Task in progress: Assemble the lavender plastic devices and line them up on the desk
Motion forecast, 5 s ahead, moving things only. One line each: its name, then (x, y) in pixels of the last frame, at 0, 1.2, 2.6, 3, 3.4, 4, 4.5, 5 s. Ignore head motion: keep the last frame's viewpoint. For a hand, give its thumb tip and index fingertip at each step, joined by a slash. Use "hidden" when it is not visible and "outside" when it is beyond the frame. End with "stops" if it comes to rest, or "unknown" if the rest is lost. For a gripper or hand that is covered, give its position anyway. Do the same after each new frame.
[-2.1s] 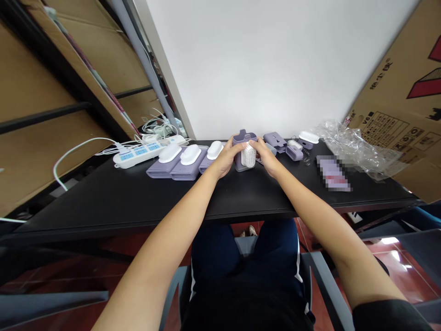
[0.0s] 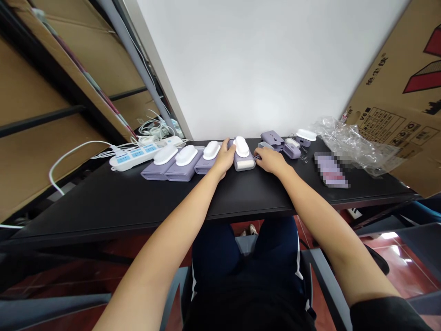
small lavender slotted plate: (258, 157) (250, 149) (242, 149) (242, 148) (245, 143) stops
metal coil spring: hidden hidden hidden (289, 126) (280, 133) (276, 138) (271, 139) (270, 141)
left hand: (236, 144)/(230, 137) (248, 150)/(248, 142) (241, 143)/(240, 149) (237, 139)/(239, 147) (241, 142)/(241, 143) (243, 145)/(243, 138) stops
right hand: (258, 160)/(254, 156) (256, 143)/(254, 133) (295, 154)/(293, 146) (289, 135)/(290, 133) (270, 122)/(268, 140) (256, 135)/(256, 138) (252, 143)/(253, 140) (250, 146)/(254, 141)

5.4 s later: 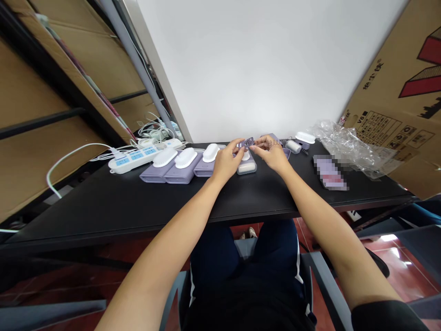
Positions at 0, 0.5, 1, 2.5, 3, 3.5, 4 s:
metal coil spring: (269, 143) (268, 144) (268, 142) (268, 153) (266, 154) (254, 153) (232, 163)
right hand: (250, 146)/(256, 145) (250, 146)/(257, 146) (251, 143)/(258, 146) (249, 150)/(249, 138) (247, 152)/(247, 141) (249, 154)/(246, 141) (246, 155)/(242, 143)

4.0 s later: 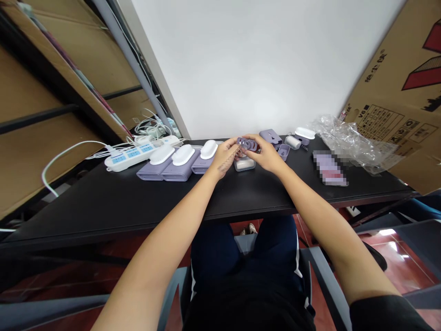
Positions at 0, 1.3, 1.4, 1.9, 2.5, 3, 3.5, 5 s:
small lavender slotted plate: (248, 144) (241, 146) (242, 146) (247, 151) (245, 154) hidden hidden hidden
metal coil spring: (230, 159) (231, 120) (231, 120) (248, 128) (262, 132) hidden hidden hidden
lavender end cap: (283, 151) (282, 153) (281, 152) (277, 151) (273, 138) (272, 135) (271, 134) (269, 133)
left hand: (243, 144)/(245, 142) (239, 139)/(238, 140) (240, 140)/(238, 140) (248, 149)/(250, 148) (251, 152)/(250, 154) stops
right hand: (244, 151)/(240, 139) (278, 148)/(286, 140) (276, 151)/(285, 139) (281, 156)/(285, 146) (276, 133)/(273, 133) (276, 130)/(273, 128) (274, 130)/(272, 127) (267, 130)/(267, 125)

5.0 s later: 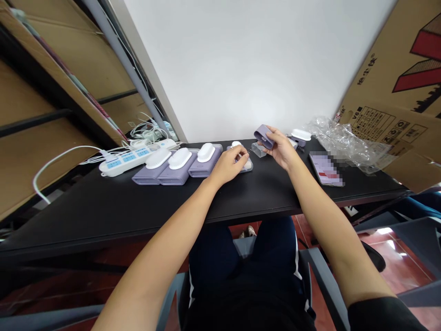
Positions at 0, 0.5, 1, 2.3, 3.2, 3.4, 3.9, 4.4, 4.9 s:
lavender device body with white oval brush: (245, 161) (245, 161) (245, 161) (244, 154) (244, 144) (245, 145) stops
small lavender slotted plate: hidden hidden hidden (249, 142) (261, 123) (261, 127) (260, 138) hidden hidden
lavender end cap: (265, 136) (263, 134) (269, 132) (283, 132) (294, 128) (295, 127) (291, 124) (274, 131) (268, 134)
left hand: (248, 156)/(246, 159) (247, 155)/(246, 157) (241, 147)/(241, 148) (246, 162)/(239, 143) (246, 160)/(231, 124) (245, 161)/(233, 125) (241, 162)/(239, 128) (243, 163)/(241, 131) (244, 161)/(246, 133)
right hand: (263, 132)/(263, 127) (261, 133)/(262, 126) (265, 128)/(267, 131) (283, 121)/(280, 129) (299, 118)/(289, 123) (300, 117)/(291, 122) (291, 118)/(289, 124) (273, 124)/(270, 126) (266, 128)/(264, 129)

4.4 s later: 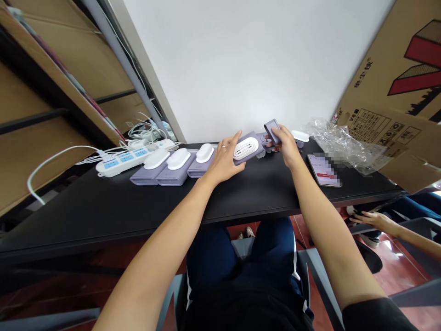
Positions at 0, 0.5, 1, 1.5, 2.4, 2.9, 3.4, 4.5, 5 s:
lavender device body with white oval brush: (247, 148) (247, 147) (248, 147) (248, 148) (249, 147) (250, 153) (235, 147) (233, 156) (234, 164)
lavender end cap: (273, 132) (267, 135) (267, 136) (264, 137) (261, 138) (260, 142) (241, 139) (237, 147) hidden
hollow lavender housing: (266, 141) (266, 141) (266, 141) (266, 141) (266, 141) (266, 141) (266, 141) (266, 140) (258, 127)
left hand: (242, 163)/(241, 132) (243, 162)/(245, 134) (244, 163)/(248, 138) (242, 163)/(246, 138) (244, 163)/(248, 138) (249, 168)/(251, 141) (238, 158)/(232, 135) (233, 149)/(236, 146) (241, 149)/(239, 141)
right hand: (272, 125)/(269, 128) (265, 129)/(263, 130) (266, 128)/(262, 131) (264, 128)/(259, 128) (261, 130)/(257, 128) (260, 135)/(256, 140) (294, 124)/(283, 129) (277, 137)/(272, 135) (271, 134)/(275, 132)

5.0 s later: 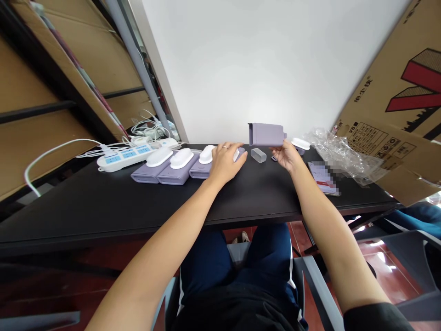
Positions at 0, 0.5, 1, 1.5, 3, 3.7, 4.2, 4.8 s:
hollow lavender housing: (267, 134) (240, 145) (236, 141) (236, 139) (235, 142) (237, 144) stops
white roller insert: (289, 151) (289, 151) (287, 150) (281, 156) (259, 144) (256, 146) stops
left hand: (245, 153)/(243, 145) (253, 159)/(237, 139) (248, 154)/(229, 130) (247, 153)/(227, 128) (233, 152)/(236, 130) (234, 153)/(238, 132) stops
right hand: (274, 141)/(278, 139) (255, 157)/(252, 152) (290, 154)/(290, 148) (290, 150)/(291, 144) (258, 145)/(258, 143) (254, 147)/(255, 144) (252, 150)/(251, 146) (249, 151)/(246, 146)

